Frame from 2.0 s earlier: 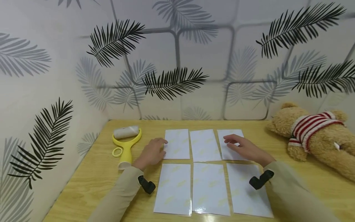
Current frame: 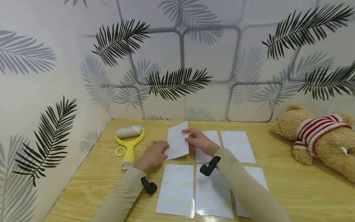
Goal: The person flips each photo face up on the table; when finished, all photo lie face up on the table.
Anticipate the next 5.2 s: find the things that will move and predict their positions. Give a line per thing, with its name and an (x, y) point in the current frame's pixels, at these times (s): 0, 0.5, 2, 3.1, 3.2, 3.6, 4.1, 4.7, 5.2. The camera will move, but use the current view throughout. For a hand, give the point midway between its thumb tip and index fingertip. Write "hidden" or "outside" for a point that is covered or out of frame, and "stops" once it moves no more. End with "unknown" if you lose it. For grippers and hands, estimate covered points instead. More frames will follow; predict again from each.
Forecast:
left hand: (170, 148) (170, 145) (178, 135) (176, 150) (175, 150) (171, 150) (171, 150) (181, 146) (198, 148)
right hand: (184, 133) (186, 135) (180, 132) (188, 137) (187, 138) (182, 141) (182, 143) (199, 140) (216, 139)

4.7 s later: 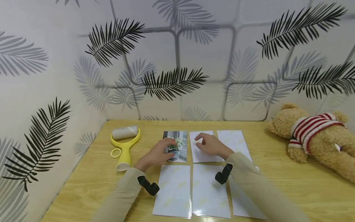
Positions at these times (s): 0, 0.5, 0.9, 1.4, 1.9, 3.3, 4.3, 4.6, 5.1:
photo of pink flowers: (204, 147) (204, 147) (204, 147) (204, 147) (204, 147) (203, 137) (199, 140) (202, 142) (204, 142)
left hand: (177, 146) (195, 148) (196, 151) (196, 151) (196, 152) (190, 133) (194, 130) (198, 134) (204, 141)
right hand: (195, 140) (213, 139) (216, 138) (217, 136) (217, 133) (207, 131) (200, 135) (203, 132) (208, 132)

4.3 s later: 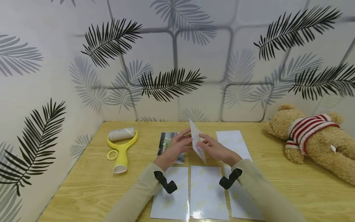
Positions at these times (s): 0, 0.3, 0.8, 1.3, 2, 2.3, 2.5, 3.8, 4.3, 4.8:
photo of pink flowers: (197, 141) (200, 143) (202, 144) (208, 144) (205, 148) (203, 148) stops
left hand: (192, 132) (196, 135) (201, 142) (204, 149) (200, 155) (198, 154) (197, 154) (206, 150) (225, 149) (226, 152)
right hand: (197, 136) (201, 133) (206, 133) (211, 134) (212, 139) (210, 142) (209, 142) (232, 142) (243, 141) (245, 138)

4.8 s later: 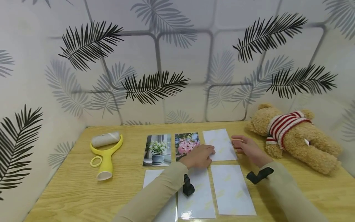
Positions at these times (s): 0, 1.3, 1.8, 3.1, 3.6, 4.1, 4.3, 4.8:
photo of orange maple leaves: (219, 144) (220, 136) (218, 134) (217, 147) stops
left hand: (211, 152) (210, 130) (219, 138) (213, 154) (213, 154) (200, 165) (190, 173) (158, 194)
right hand: (229, 136) (223, 136) (220, 128) (222, 140) (222, 143) (208, 149) (201, 155) (183, 169)

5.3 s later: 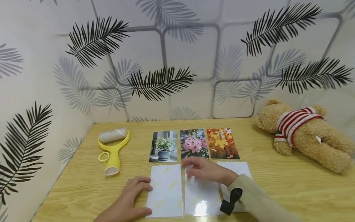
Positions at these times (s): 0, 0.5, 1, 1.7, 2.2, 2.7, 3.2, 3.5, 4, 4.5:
photo of a red flower: (165, 189) (162, 187) (161, 187) (155, 185) (151, 190) (155, 190) (160, 195) (162, 194) (165, 199) (163, 195)
left hand: (157, 193) (156, 193) (154, 184) (147, 174) (146, 173) (155, 178) (159, 182) (163, 188) (162, 194) (161, 189)
right hand: (184, 163) (177, 164) (172, 168) (170, 170) (164, 176) (168, 161) (166, 160) (165, 166) (174, 179) (171, 178)

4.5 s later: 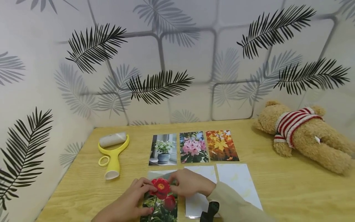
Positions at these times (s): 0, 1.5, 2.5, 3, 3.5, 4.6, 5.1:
photo of a red flower: (160, 197) (152, 190) stops
photo of reeds at sunset: (199, 201) (199, 201) (201, 189) (199, 183) (195, 187) (194, 193) (208, 194)
left hand: (161, 193) (192, 199) (189, 189) (186, 167) (186, 167) (196, 177) (203, 195)
right hand: (171, 180) (205, 161) (205, 176) (204, 171) (203, 174) (193, 164) (207, 169)

